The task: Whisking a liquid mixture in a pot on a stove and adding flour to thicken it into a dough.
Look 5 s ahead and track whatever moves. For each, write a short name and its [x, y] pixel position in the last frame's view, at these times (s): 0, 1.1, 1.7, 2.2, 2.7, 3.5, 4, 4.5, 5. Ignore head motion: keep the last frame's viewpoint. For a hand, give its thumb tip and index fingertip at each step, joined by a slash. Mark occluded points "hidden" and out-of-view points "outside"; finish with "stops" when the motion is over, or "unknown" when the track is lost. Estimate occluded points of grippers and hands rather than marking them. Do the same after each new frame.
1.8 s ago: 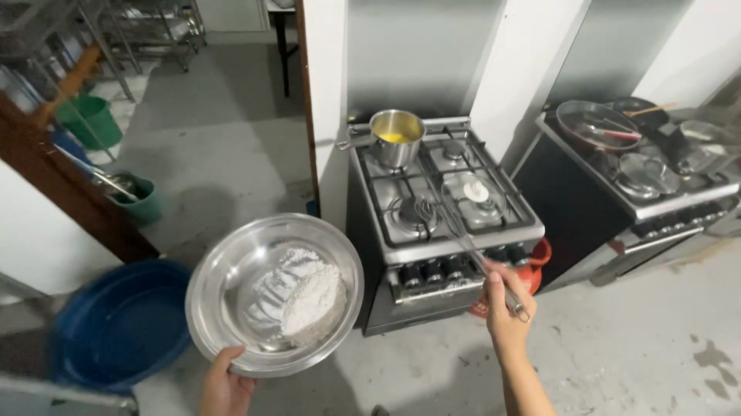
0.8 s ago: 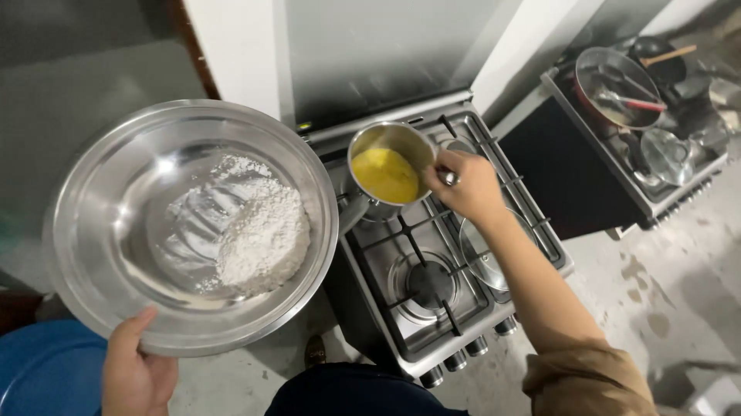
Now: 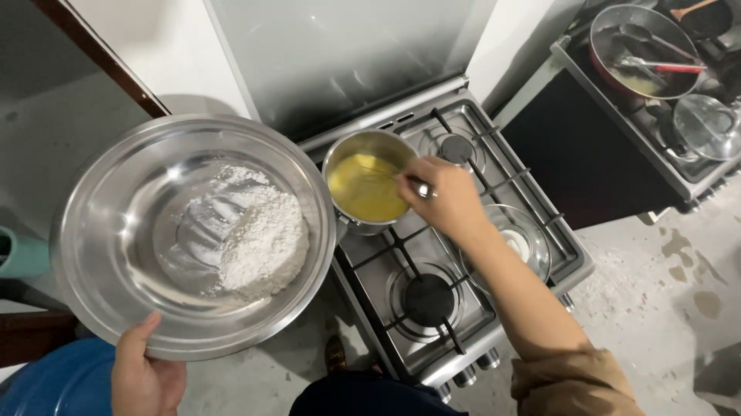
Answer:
large steel mixing bowl: [195, 236] [273, 137] [345, 98] [365, 112] [374, 117] [380, 123] [390, 121] stops
metal whisk: [399, 183] [428, 200] [453, 199] [476, 206] [441, 191] [456, 193] [428, 202] [440, 198] [435, 215]
left hand: [149, 318]/[157, 290] [230, 215]/[231, 201] [282, 149]/[252, 98] [293, 159]/[271, 102] [301, 158]/[282, 102] [303, 163]/[289, 106] [315, 160]/[299, 108] [315, 167]/[304, 114] [315, 171]/[306, 121]
right hand: [402, 187]/[407, 181] [432, 198]/[438, 193] [465, 199]/[470, 197] [494, 211]/[501, 206] [453, 203]/[456, 195] [468, 194]/[473, 191] [440, 214]/[442, 204] [454, 203]/[458, 198] [444, 225]/[447, 215]

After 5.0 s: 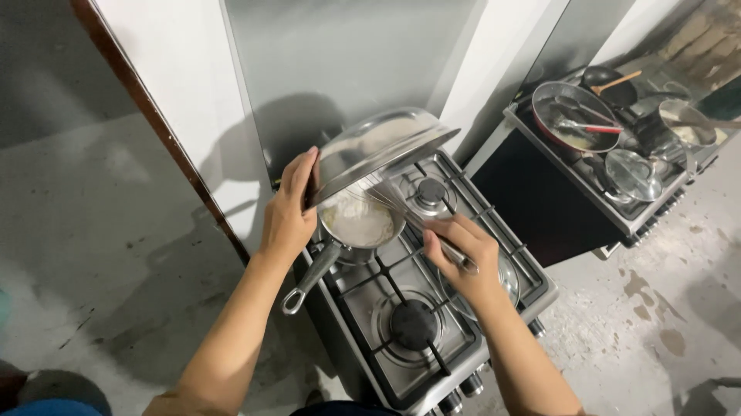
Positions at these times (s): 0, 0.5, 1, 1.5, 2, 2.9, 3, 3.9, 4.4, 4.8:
large steel mixing bowl: [381, 154] [376, 151] [355, 142] [368, 149] [370, 151] [379, 151] [380, 153] [389, 157] [391, 172] [385, 176]
metal whisk: [417, 224] [410, 221] [419, 226] [445, 215] [440, 201] [416, 195] [408, 197] [462, 199] [425, 236] [422, 241]
left hand: [315, 194]/[313, 150] [307, 192]/[307, 146] [291, 183]/[278, 133] [299, 182]/[290, 137] [300, 188]/[291, 140] [310, 187]/[304, 138] [313, 185]/[307, 138] [326, 193]/[322, 152] [328, 190]/[325, 163] [318, 203]/[318, 163]
right hand: [424, 232]/[426, 223] [423, 232]/[424, 225] [427, 226]/[430, 221] [444, 217]/[446, 213] [458, 202]/[458, 197] [424, 200]/[424, 192] [420, 200]/[420, 193] [467, 195]/[468, 195] [435, 232]/[435, 228] [417, 238]/[419, 235]

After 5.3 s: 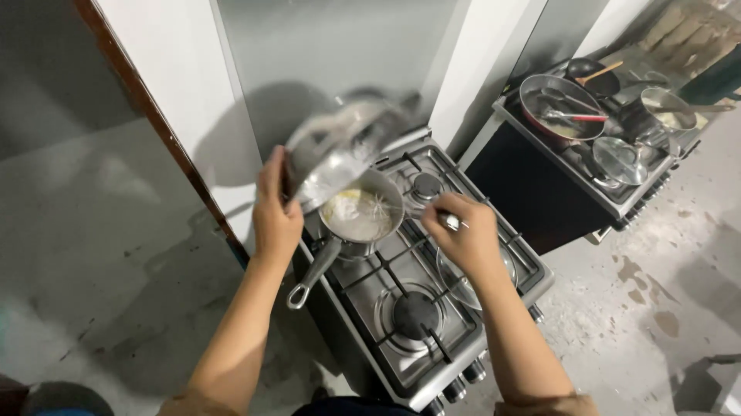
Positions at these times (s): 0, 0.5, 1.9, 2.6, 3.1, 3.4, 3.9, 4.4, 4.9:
large steel mixing bowl: [347, 151] [201, 180] [117, 279] [173, 379] outside outside outside outside outside
metal whisk: [411, 213] [383, 214] [360, 207] [380, 227] [381, 214] [377, 211] [376, 211] [379, 220] [385, 214]
left hand: [292, 193]/[274, 149] [200, 264]/[190, 253] [124, 354]/[116, 338] outside/[152, 415] outside outside outside outside outside
right hand: [421, 209]/[426, 208] [387, 223]/[393, 213] [360, 215]/[365, 211] [374, 222]/[380, 215] [373, 212]/[376, 203] [372, 209]/[376, 199] [372, 204]/[376, 197] [374, 208]/[377, 199] [380, 208]/[382, 198]

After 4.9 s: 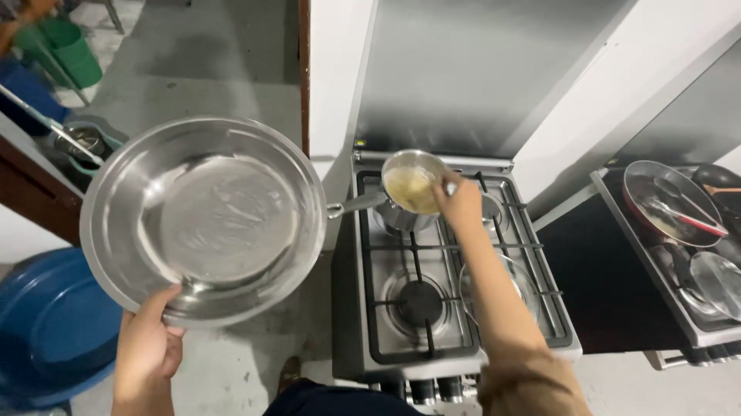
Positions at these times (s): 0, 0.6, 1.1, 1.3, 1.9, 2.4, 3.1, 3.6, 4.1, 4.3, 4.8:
large steel mixing bowl: [204, 222] [209, 128] [292, 80] [375, 112] hidden outside outside hidden hidden hidden hidden
metal whisk: [432, 190] [430, 182] [434, 217] [434, 217] [434, 217] [434, 217] [434, 217] [434, 216] [420, 192] [421, 176] [435, 176]
left hand: [170, 287]/[169, 278] [181, 202]/[185, 188] [266, 169]/[273, 156] [316, 184]/[319, 173] outside outside [386, 254]/[390, 236] [362, 220]/[358, 206] [367, 208]/[370, 221] stops
right hand: [430, 185]/[436, 180] [435, 179]/[439, 185] [445, 262]/[462, 239] [469, 328]/[485, 307] outside outside outside [431, 238]/[456, 216] [432, 201]/[426, 195] [432, 190]/[429, 178] [440, 194]/[441, 197]

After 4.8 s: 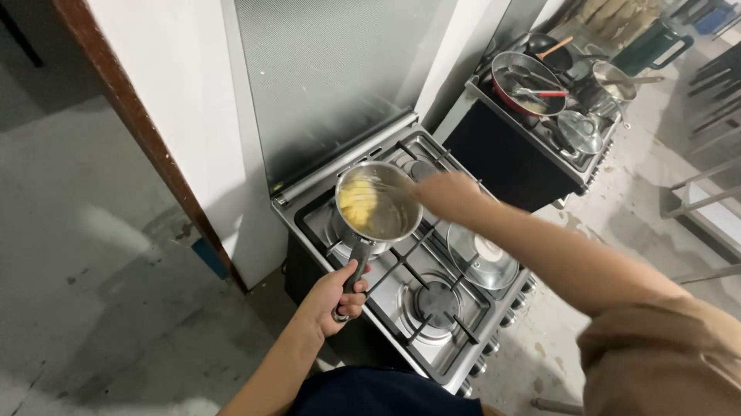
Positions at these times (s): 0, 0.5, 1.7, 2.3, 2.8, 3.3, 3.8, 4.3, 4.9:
metal whisk: [399, 191] [398, 218] [398, 195] [408, 205] [399, 225] [408, 202] [394, 209] [411, 223] [408, 227]
left hand: [352, 262]/[365, 270] [351, 265]/[365, 273] [348, 265]/[363, 275] [345, 272]/[361, 282] [345, 280]/[359, 289] [346, 283]/[363, 292] [349, 286]/[364, 293] stops
right hand: [419, 209]/[417, 209] [418, 221]/[415, 222] [417, 212]/[416, 211] [431, 216]/[425, 213] [426, 243]/[405, 225] [439, 212]/[433, 203] [409, 216]/[411, 208] [430, 230]/[429, 233] [440, 189]/[432, 210]

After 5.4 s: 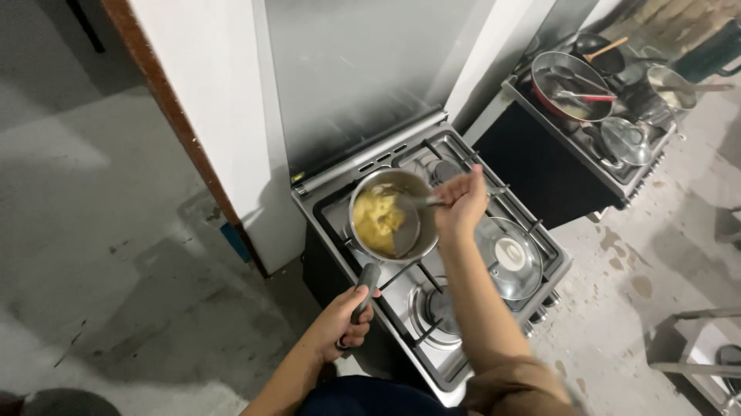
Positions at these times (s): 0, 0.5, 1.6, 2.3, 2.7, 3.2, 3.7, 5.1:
metal whisk: [419, 202] [421, 223] [445, 195] [424, 214] [414, 217] [415, 221] [417, 220] [422, 226]
right hand: [483, 168]/[469, 194] [478, 170]/[466, 199] [487, 151]/[472, 179] [468, 171]/[461, 203] [463, 185]/[450, 213] [467, 184]/[453, 211] [467, 181]/[456, 211] [459, 175]/[451, 207]

